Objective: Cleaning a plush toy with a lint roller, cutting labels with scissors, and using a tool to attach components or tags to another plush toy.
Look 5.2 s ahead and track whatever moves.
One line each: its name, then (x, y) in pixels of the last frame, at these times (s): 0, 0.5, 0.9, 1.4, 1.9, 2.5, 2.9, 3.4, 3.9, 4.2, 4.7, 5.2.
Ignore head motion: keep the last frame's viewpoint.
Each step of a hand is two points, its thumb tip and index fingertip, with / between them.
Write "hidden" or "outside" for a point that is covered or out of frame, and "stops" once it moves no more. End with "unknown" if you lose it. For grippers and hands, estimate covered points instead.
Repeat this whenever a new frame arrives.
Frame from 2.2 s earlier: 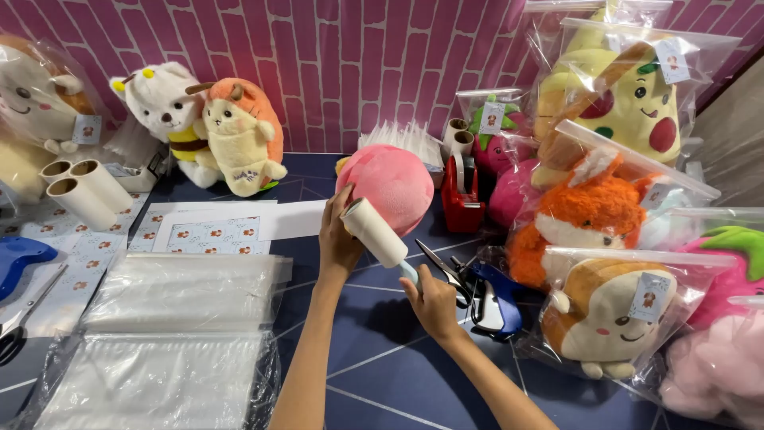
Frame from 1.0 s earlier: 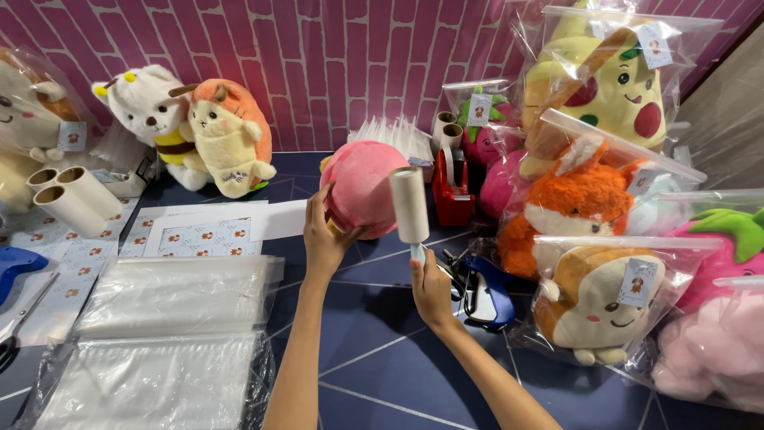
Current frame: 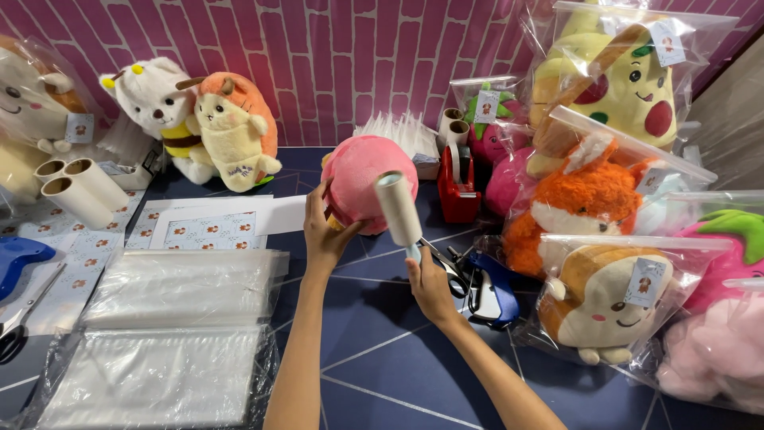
lint roller with light blue handle: (401, 217) (406, 216) (374, 234) (369, 236) (371, 231) (408, 210) (390, 220) (410, 208) (394, 217) (411, 209) (431, 202) (416, 208)
left hand: (368, 219)/(329, 180) (371, 221)/(333, 181) (365, 215)/(337, 189) (361, 216)/(343, 191) (361, 223)/(341, 181) (364, 228)/(341, 180) (366, 227)/(340, 179) (364, 228)/(339, 179) (368, 228)/(344, 180) (368, 229)/(344, 179) (368, 226)/(339, 179) (364, 225)/(333, 180)
right hand: (408, 260)/(412, 261) (411, 259)/(414, 260) (394, 272)/(404, 265) (396, 275)/(408, 272) (401, 271)/(415, 277) (424, 255)/(432, 269) (413, 262)/(424, 271) (426, 254)/(434, 269) (413, 261)/(423, 275) (423, 256)/(427, 274) (437, 247)/(431, 269) (425, 253)/(416, 272)

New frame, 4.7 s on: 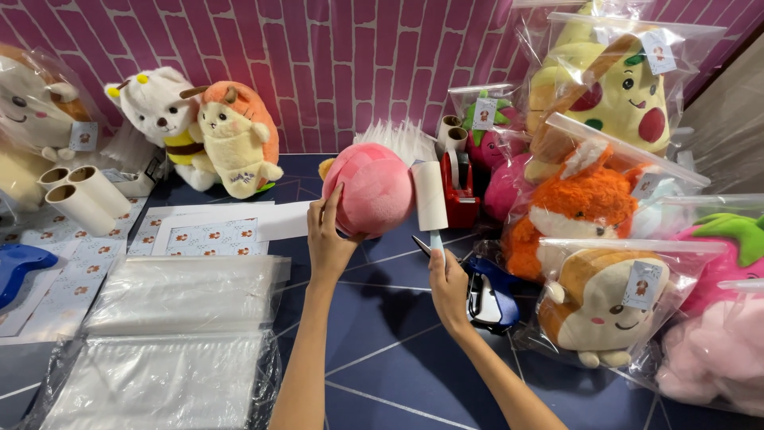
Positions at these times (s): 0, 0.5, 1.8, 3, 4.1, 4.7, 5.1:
lint roller with light blue handle: (431, 207) (416, 212) (410, 220) (406, 216) (411, 218) stops
right hand: (438, 251)/(432, 273) (425, 256)/(417, 276) (411, 266)/(400, 282) (417, 261)/(407, 280) stops

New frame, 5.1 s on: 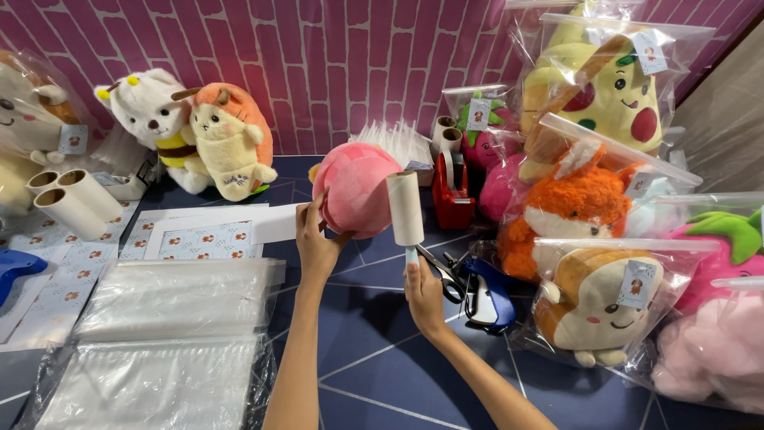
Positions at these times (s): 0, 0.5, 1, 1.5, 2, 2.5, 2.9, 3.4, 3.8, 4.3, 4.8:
lint roller with light blue handle: (406, 219) (421, 211) (428, 209) (425, 212) (417, 215) (399, 220) (397, 221) (394, 223) (405, 216) (389, 229) (387, 225)
left hand: (356, 230)/(326, 190) (354, 232)/(331, 193) (355, 232)/(335, 192) (355, 233)/(333, 191) (356, 232)/(330, 193) (355, 232)/(329, 192) (355, 230)/(326, 192) (351, 230)/(328, 190) (341, 229)/(324, 189) stops
right hand: (414, 263)/(406, 280) (427, 256)/(421, 275) (433, 252)/(424, 273) (429, 256)/(417, 275) (416, 261)/(404, 278) (407, 266)/(399, 281) (406, 268)/(397, 283) (407, 266)/(409, 279) (418, 259)/(423, 278) (412, 268)/(426, 270) (414, 265)/(433, 273)

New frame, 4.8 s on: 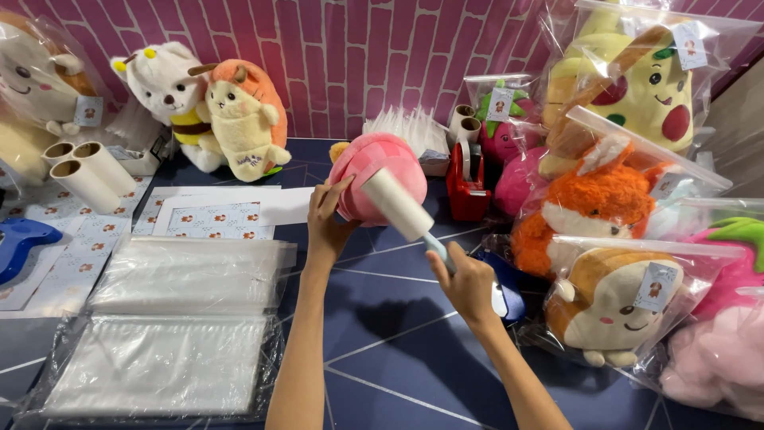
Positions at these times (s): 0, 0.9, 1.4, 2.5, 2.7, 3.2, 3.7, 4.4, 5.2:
lint roller with light blue handle: (403, 213) (441, 193) (444, 193) (398, 217) (436, 197) (444, 195) (447, 196) (427, 207) (419, 210)
left hand: (360, 218)/(351, 177) (365, 221)/(360, 177) (365, 220)/(358, 178) (364, 220)/(355, 179) (367, 221)/(359, 180) (372, 221)/(359, 178) stops
right hand: (429, 255)/(447, 264) (450, 241)/(461, 258) (455, 240)/(465, 257) (421, 260)/(438, 266) (444, 245)/(448, 260) (452, 242)/(448, 260) (455, 241)/(446, 264) (434, 253)/(428, 271) (424, 259)/(414, 275)

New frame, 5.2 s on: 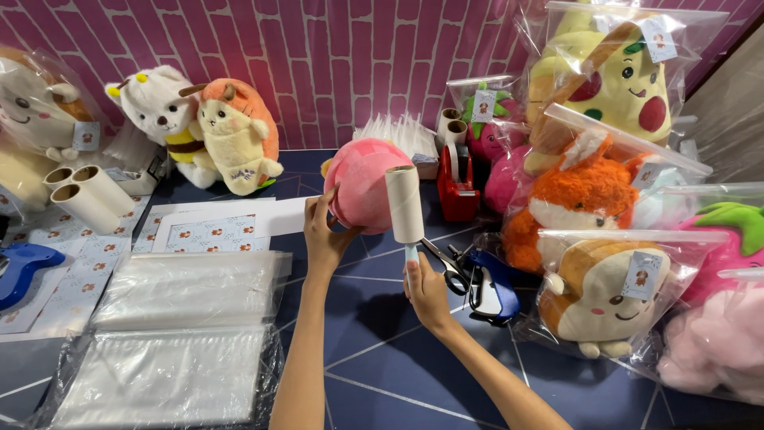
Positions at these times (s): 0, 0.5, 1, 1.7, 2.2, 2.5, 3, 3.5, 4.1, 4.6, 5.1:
lint roller with light blue handle: (406, 214) (405, 214) (405, 215) (429, 206) (429, 205) (410, 212) (415, 211) (422, 208) stops
right hand: (413, 260)/(405, 277) (413, 260)/(405, 276) (412, 260)/(405, 277) (430, 251)/(416, 270) (431, 251)/(417, 270) (417, 257)/(411, 274) (418, 256)/(409, 273) (424, 254)/(412, 271) stops

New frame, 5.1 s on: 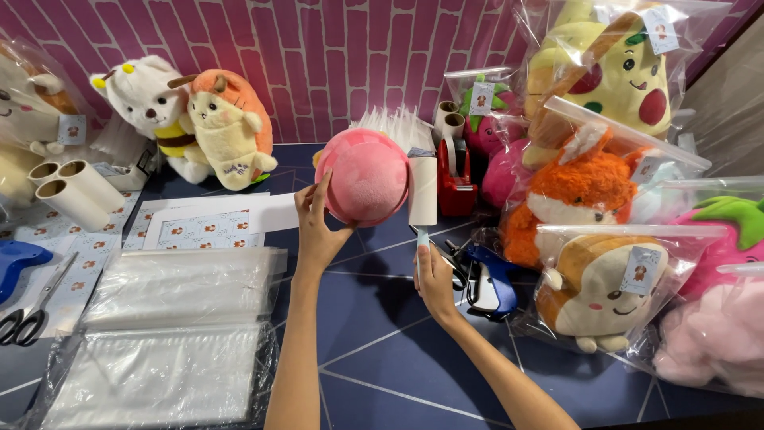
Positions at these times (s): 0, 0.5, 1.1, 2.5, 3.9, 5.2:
round pink plush toy: (363, 177) (363, 175) (365, 180) (367, 184) (364, 182) (361, 204)
lint roller with light blue handle: (423, 201) (424, 200) (395, 214) (414, 208) (410, 210) (403, 213)
left hand: (359, 221)/(327, 171) (375, 216)/(329, 168) (361, 213)/(337, 185) (361, 211)/(326, 176) (355, 209)/(327, 185) (358, 224)/(344, 188)
right hand: (424, 247)/(414, 266) (425, 245)/(415, 265) (407, 261)/(411, 270) (416, 256)/(412, 271) (418, 256)/(413, 268) (425, 260)/(431, 255)

